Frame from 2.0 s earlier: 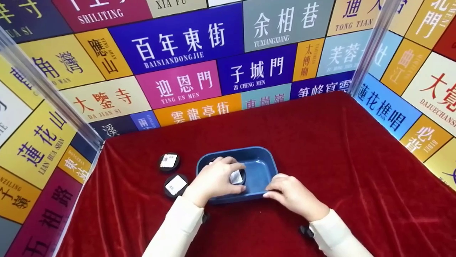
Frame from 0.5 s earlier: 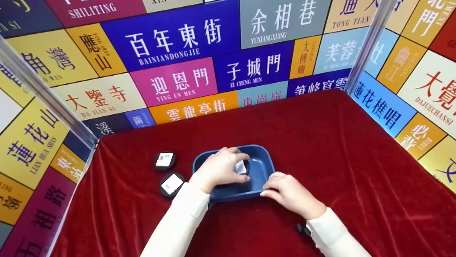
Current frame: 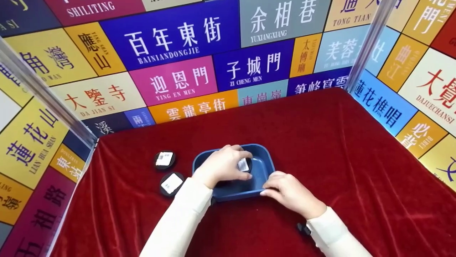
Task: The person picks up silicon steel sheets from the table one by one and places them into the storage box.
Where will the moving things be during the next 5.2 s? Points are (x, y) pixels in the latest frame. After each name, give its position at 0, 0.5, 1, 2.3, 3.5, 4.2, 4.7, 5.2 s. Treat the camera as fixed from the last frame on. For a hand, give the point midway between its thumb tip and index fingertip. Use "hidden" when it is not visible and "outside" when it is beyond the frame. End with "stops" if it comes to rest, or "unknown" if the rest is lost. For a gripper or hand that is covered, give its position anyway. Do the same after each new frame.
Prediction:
black round silicon steel sheet with white label: (242, 165) (246, 165) (246, 165) (251, 168) (254, 168) stops
left hand: (256, 164) (260, 163) (260, 164) (262, 169) (264, 167) stops

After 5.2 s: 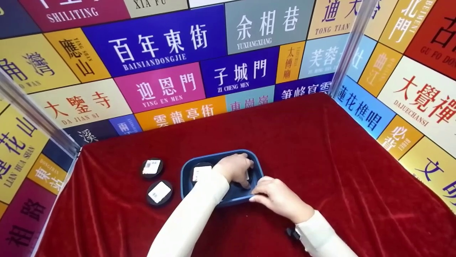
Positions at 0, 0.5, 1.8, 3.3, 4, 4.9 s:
left hand: (254, 175) (253, 176) (257, 170) (252, 166) (244, 166) (235, 169)

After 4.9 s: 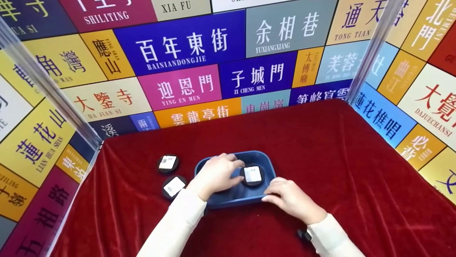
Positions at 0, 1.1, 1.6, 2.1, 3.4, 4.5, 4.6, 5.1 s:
left hand: (248, 168) (229, 170) (221, 170) (213, 173) (201, 176) (191, 179) stops

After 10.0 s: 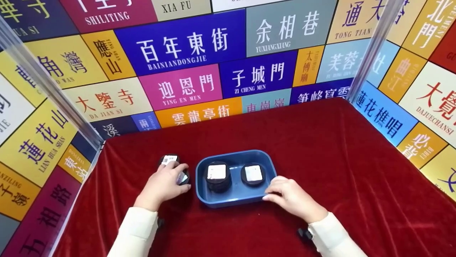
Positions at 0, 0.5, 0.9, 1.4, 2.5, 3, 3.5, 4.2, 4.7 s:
black round silicon steel sheet with white label: (179, 178) (180, 175) (180, 173) (184, 171) (196, 170) (201, 169) (207, 168) (213, 167) (220, 167)
left hand: (194, 173) (195, 171) (196, 168) (199, 166) (211, 165) (216, 163) (222, 163) (228, 163) (234, 164)

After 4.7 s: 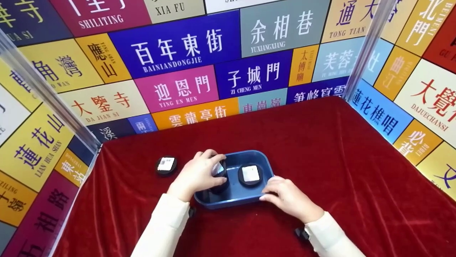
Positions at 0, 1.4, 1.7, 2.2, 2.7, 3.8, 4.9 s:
black round silicon steel sheet with white label: (217, 168) (230, 166) (234, 167) (241, 165) (245, 165) (252, 167) (255, 169)
left hand: (230, 165) (245, 164) (248, 165) (254, 164) (259, 165) (265, 168) (266, 172)

